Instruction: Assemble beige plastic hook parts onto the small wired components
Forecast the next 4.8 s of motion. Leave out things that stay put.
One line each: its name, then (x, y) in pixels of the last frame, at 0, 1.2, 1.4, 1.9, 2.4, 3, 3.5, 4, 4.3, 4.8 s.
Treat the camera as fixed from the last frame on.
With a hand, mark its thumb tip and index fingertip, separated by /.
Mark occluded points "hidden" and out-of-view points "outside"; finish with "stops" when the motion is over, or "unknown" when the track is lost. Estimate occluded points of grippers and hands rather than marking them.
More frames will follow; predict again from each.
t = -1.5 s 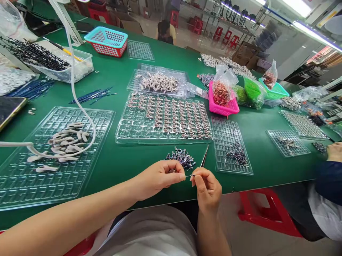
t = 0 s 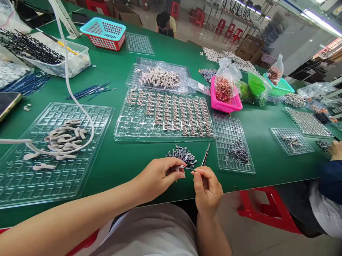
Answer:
beige plastic hook shell: (180, 169) (182, 170) (182, 171) (185, 171) (186, 173) (188, 170) (172, 166) (78, 123) hidden hidden
small dark wired component: (192, 171) (185, 172) (185, 173) (186, 172) hidden hidden hidden hidden hidden hidden
left hand: (183, 173)/(187, 169) (180, 170)/(187, 167) (180, 171)/(187, 169) (182, 171)/(189, 166) (182, 174)/(191, 168) (183, 174)/(187, 167) (162, 164)/(168, 162) (91, 122)/(94, 115) (131, 100)/(126, 101) (145, 114)/(142, 116)
right hand: (196, 175)/(195, 174) (188, 174)/(186, 178) (187, 174)/(185, 178) (185, 176)/(187, 170) (187, 177)/(185, 175) (195, 173)/(193, 177) (192, 174)/(190, 172) (189, 176)/(187, 173) (190, 175)/(187, 173) (199, 175)/(197, 173)

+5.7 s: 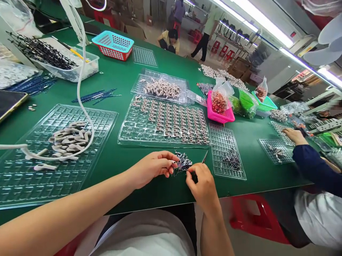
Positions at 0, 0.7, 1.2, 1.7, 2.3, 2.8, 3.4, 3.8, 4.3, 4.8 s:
beige plastic hook shell: (174, 164) (168, 171) (169, 170) (170, 169) (174, 170) (175, 167) (179, 168) (179, 168) (177, 170) (179, 172)
small dark wired component: (186, 170) (181, 178) (182, 176) (186, 177) (189, 177) (190, 176) (189, 175) (188, 174) (186, 174) (183, 175)
left hand: (174, 165)/(178, 162) (181, 176)/(174, 183) (183, 174)/(176, 180) (183, 173)/(177, 178) (187, 175)/(180, 179) (179, 166)/(176, 169) (184, 169)/(184, 168) (183, 171)/(184, 169) (181, 172)/(183, 169) (178, 172)/(184, 169)
right hand: (192, 173)/(189, 175) (185, 182)/(184, 181) (185, 181)/(183, 179) (188, 181)/(187, 180) (191, 181)/(189, 180) (193, 180)/(191, 178) (191, 180)/(191, 178) (190, 179)/(189, 178) (188, 179)/(186, 179) (186, 179)/(184, 180)

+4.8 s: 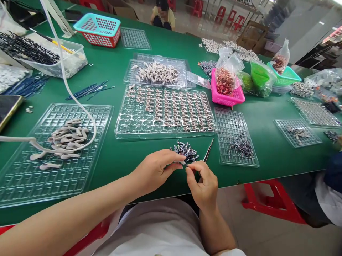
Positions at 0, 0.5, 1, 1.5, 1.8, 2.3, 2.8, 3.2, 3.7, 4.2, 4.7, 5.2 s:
beige plastic hook shell: (181, 163) (181, 165) (184, 168) (185, 169) (185, 170) (187, 167) (189, 166) (160, 154) (81, 123) hidden hidden hidden
beige plastic hook shell: hidden hidden hidden hidden hidden hidden hidden hidden hidden hidden (149, 113) (181, 159)
left hand: (179, 164)/(186, 160) (180, 167)/(186, 163) (182, 169)/(188, 163) (184, 171)/(191, 167) (184, 171)/(191, 168) (186, 173)/(189, 162) (181, 167)/(184, 167) (149, 153)/(154, 153) (90, 122)/(91, 117) (132, 93)/(128, 89) (153, 116)/(149, 119) (185, 156)/(185, 158)
right hand: (189, 170)/(187, 171) (187, 169)/(184, 170) (188, 172)/(186, 170) (189, 173)/(187, 171) (188, 173)/(187, 171) (192, 171)/(190, 174) (195, 169)/(193, 174) (191, 170)/(190, 168) (190, 172)/(188, 170) (192, 172)/(188, 172) (201, 173)/(198, 172) (204, 160)/(198, 158)

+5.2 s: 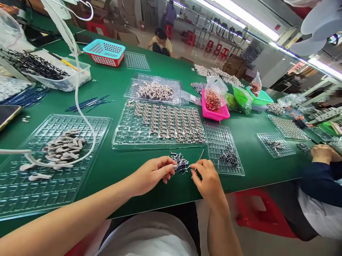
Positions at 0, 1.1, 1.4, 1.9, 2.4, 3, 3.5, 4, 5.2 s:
beige plastic hook shell: (174, 168) (165, 171) (165, 170) (166, 168) (166, 166) (167, 167) (172, 167) (171, 168) (174, 170)
small dark wired component: (191, 169) (177, 178) (178, 177) (177, 177) (181, 177) (182, 177) (184, 177) (183, 175) (179, 175)
left hand: (177, 164)/(178, 167) (178, 175)/(171, 182) (177, 176)/(170, 180) (178, 173)/(171, 177) (179, 171)/(170, 175) (179, 170)/(174, 174) (172, 167)/(176, 169) (173, 169)/(179, 169) (173, 171)/(178, 169)
right hand: (195, 170)/(190, 168) (182, 183)/(179, 181) (181, 183)/(181, 177) (180, 181)/(179, 181) (184, 181)/(183, 181) (184, 181)/(184, 181) (186, 180)/(186, 179) (185, 180)/(184, 179) (181, 178)/(180, 180)

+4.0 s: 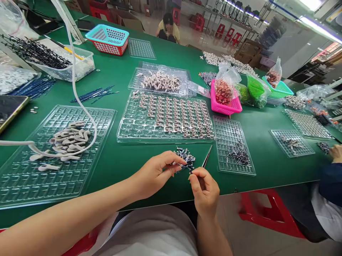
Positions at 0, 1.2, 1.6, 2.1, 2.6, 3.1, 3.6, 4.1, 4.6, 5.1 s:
beige plastic hook shell: (178, 165) (181, 167) (181, 171) (184, 172) (186, 175) (185, 175) (188, 171) (185, 174) (185, 175) (181, 179)
left hand: (179, 167)/(186, 166) (180, 168)/(185, 166) (180, 171)/(186, 169) (183, 175)/(187, 172) (184, 178)/(188, 175) (184, 180)/(189, 174) (183, 176)/(184, 171) (178, 173)/(177, 176) (173, 174)/(170, 180) (175, 183)/(178, 178)

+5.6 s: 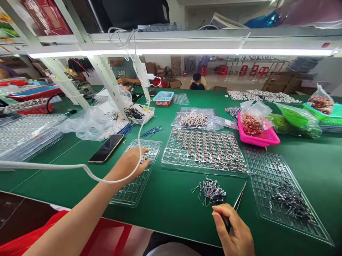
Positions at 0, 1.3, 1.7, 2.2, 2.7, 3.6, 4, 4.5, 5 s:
beige plastic hook shell: (145, 156) (150, 161) stops
beige plastic hook shell: hidden (206, 184) (204, 188) (198, 191) hidden hidden hidden (202, 196) (202, 195)
small dark wired component: hidden hidden (218, 199) (219, 201) (212, 203) (212, 204) (213, 206) (218, 207) (219, 207)
left hand: (150, 158)/(150, 152) (210, 186)/(209, 183) (208, 189)/(207, 191) (199, 191)/(204, 193) (213, 199)/(206, 206) (213, 199)/(204, 203) (214, 201)/(204, 204) (215, 202)/(207, 204) (214, 202)/(209, 205)
right hand: (216, 215)/(214, 211) (226, 204)/(222, 200) (224, 203)/(220, 202) (226, 205)/(220, 204) (217, 214)/(212, 209) (218, 213)/(216, 209) (219, 213)/(217, 212) (224, 213)/(222, 213) (223, 214)/(222, 213)

